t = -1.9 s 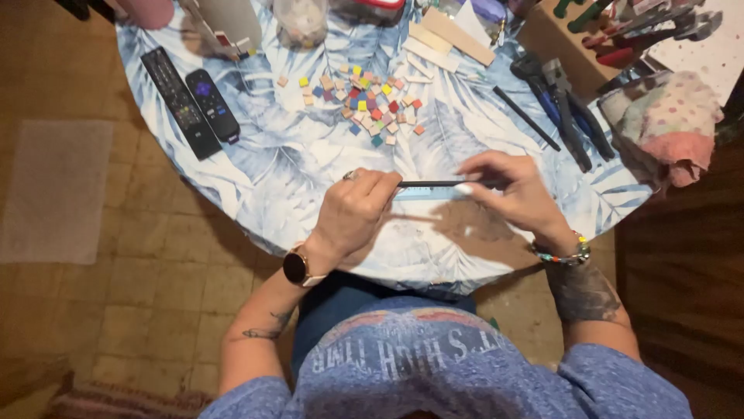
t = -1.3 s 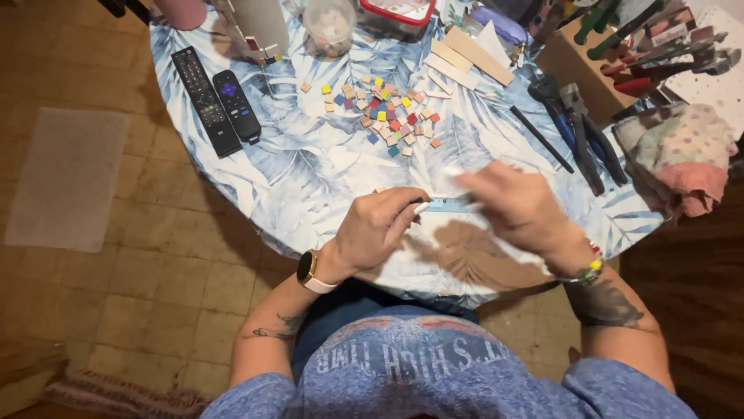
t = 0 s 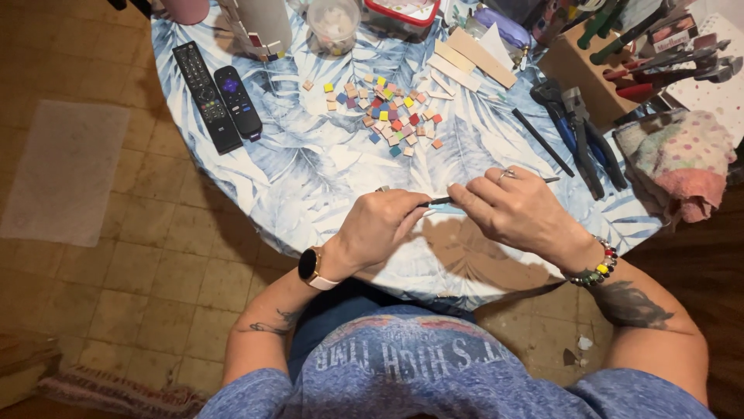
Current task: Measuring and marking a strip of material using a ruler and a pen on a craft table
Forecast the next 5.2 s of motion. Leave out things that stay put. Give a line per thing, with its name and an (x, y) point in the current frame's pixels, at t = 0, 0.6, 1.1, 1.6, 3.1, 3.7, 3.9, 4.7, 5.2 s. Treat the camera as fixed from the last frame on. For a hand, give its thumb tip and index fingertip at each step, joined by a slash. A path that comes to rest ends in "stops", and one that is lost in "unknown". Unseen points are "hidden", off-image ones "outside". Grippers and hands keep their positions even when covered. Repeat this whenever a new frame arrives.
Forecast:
black pen: (486, 191) (480, 195) (493, 186) (491, 176) (492, 199) (487, 204) (502, 198) (495, 210) (496, 212)
left hand: (429, 208)/(430, 201) (426, 210)/(430, 203) (416, 188)/(467, 166) (459, 176)/(466, 173) (443, 263)/(444, 222) (446, 258)/(439, 223) (445, 259)/(440, 228) (446, 267)/(437, 216) (447, 269)/(436, 216)
right hand: (466, 193)/(456, 187) (460, 199)/(447, 193) (468, 189)/(461, 187) (478, 179)/(474, 163) (469, 187)/(455, 175) (455, 206)/(457, 192) (467, 198)/(472, 184) (469, 209)/(467, 198) (469, 211)/(467, 200)

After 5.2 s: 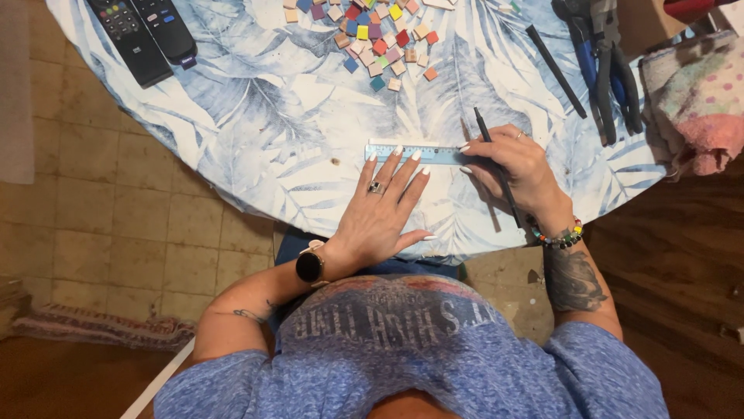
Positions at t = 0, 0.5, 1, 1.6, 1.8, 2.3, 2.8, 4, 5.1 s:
black pen: (498, 168) (497, 168) (497, 170) (500, 173) (532, 152) (458, 122) (453, 125) (450, 129) (465, 125)
left hand: (436, 233)/(427, 173) (433, 238)/(433, 174) (430, 238)/(434, 174) (430, 239)/(434, 175) (431, 237)/(435, 176) (430, 238)/(436, 176) (430, 238)/(436, 178) (431, 237)/(420, 193) (432, 237)/(419, 193)
right hand: (465, 165)/(465, 152) (465, 165)/(465, 152) (465, 167)/(464, 156) (463, 169)/(464, 154) (545, 131)/(503, 98) (407, 136)/(406, 130) (408, 140)/(404, 130) (407, 136)/(406, 135) (418, 133)/(419, 134)

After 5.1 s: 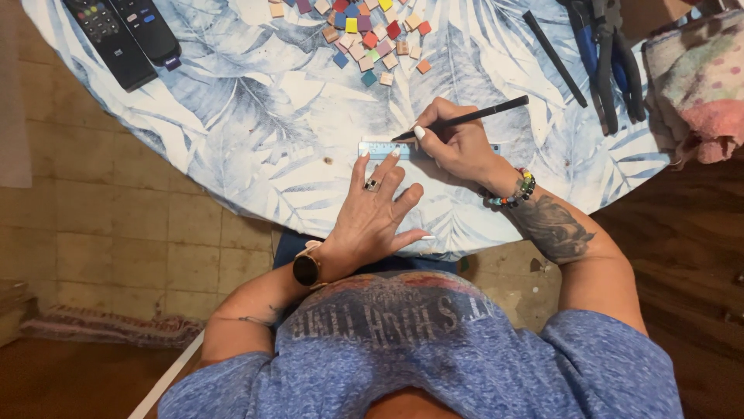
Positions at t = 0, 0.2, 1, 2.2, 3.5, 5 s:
black pen: (462, 119) (461, 119) (461, 120) (477, 120) (492, 116) (502, 109)
right hand: (413, 129)/(414, 129) (414, 129)/(414, 131) (412, 130)/(413, 132) (428, 130)/(428, 132) (444, 125)/(446, 128) (454, 120)/(455, 125)

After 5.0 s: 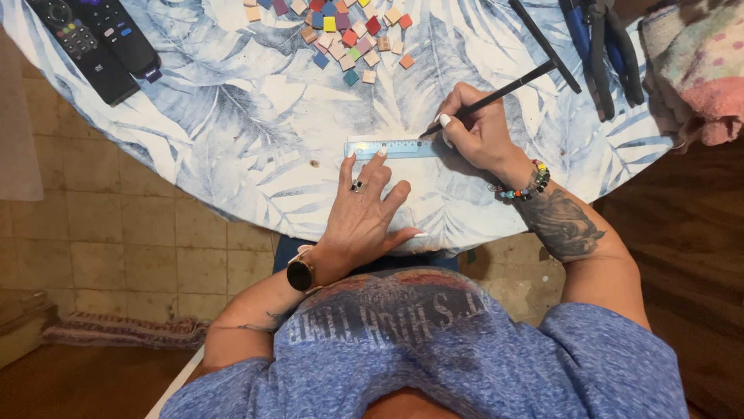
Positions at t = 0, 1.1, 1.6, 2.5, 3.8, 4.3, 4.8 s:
black pen: (487, 100) (493, 99) (484, 161) (504, 174) (498, 158) (532, 134) (521, 130)
translucent blue ruler: (417, 149) (416, 149) (421, 157) (433, 153) (421, 148) stops
white strip of material: (384, 139) (384, 139) (388, 143) (412, 146) stops
left hand: (420, 234)/(404, 188) (422, 231)/(404, 187) (401, 217)/(395, 173) (392, 202)/(396, 179) (381, 147)/(393, 149) (434, 215)/(429, 168) (437, 237)/(432, 173)
right hand: (439, 115)/(441, 120) (446, 107)/(445, 114) (462, 166)/(466, 143) (478, 172)/(490, 160) (464, 166)/(475, 143) (528, 117)/(508, 84) (505, 108)/(486, 95)

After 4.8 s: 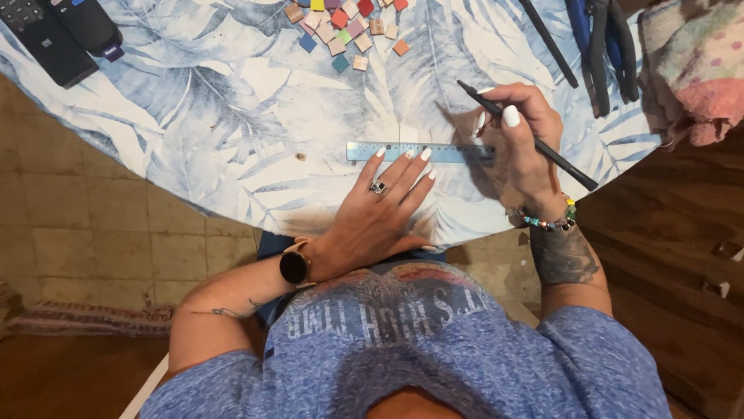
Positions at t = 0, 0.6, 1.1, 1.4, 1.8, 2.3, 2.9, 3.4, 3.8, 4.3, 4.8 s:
black pen: (528, 135) (507, 120) (496, 123) (481, 135) (476, 139) (489, 138) (519, 130) (500, 135) (488, 143) (470, 152) (489, 149)
translucent blue ruler: (421, 152) (420, 153) (420, 152) (420, 153) (420, 153) (422, 154) (416, 167) stops
left hand: (434, 241)/(431, 175) (434, 243)/(431, 178) (436, 241)/(434, 175) (436, 241)/(434, 176) (437, 240)/(435, 176) (437, 243)/(434, 178) (434, 256)/(431, 191) stops
right hand: (513, 112)/(491, 95) (454, 123)/(446, 116) (442, 132)/(435, 128) (435, 135)/(429, 134) (434, 138)/(425, 137) (444, 138)/(438, 140) (465, 134)/(457, 135) (450, 138)/(444, 140) (438, 147)/(433, 149) (424, 154)/(421, 153) (440, 156)/(434, 157)

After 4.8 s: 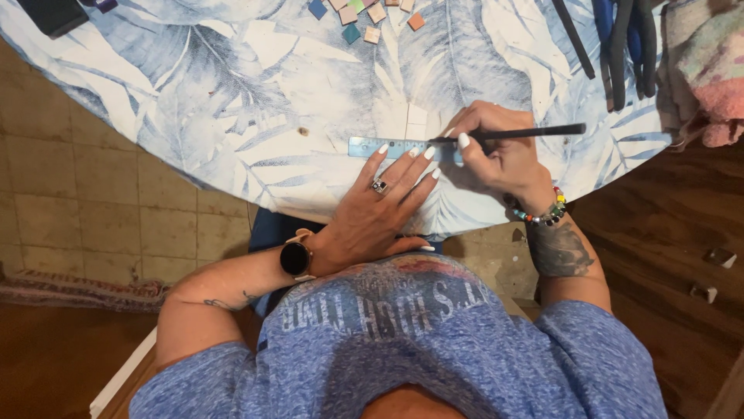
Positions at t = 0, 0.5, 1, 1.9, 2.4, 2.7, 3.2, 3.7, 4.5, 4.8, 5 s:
black pen: (507, 134) (534, 133) (524, 137) (482, 158) (481, 159) (485, 161) (529, 157) (515, 164) (495, 173) (481, 179) (478, 180)
translucent blue ruler: (423, 150) (420, 165) (418, 166) (418, 167) (420, 167) (421, 168) (420, 177) (415, 183) stops
left hand: (434, 244)/(436, 175) (434, 255)/(434, 187) (433, 258)/(433, 190) (433, 262)/(431, 191) (432, 259)/(433, 190) (433, 258)/(433, 190) (431, 264)/(431, 201) (429, 266)/(429, 207) stops
right hand: (455, 138)/(448, 139) (480, 131)/(472, 133) (471, 135)/(463, 137) (433, 157)/(429, 156) (436, 157)/(431, 156) (438, 159)/(433, 157) (476, 152)/(469, 151) (460, 158)/(455, 159) (445, 173)/(439, 170) (435, 176)/(431, 174) (433, 178)/(428, 175)

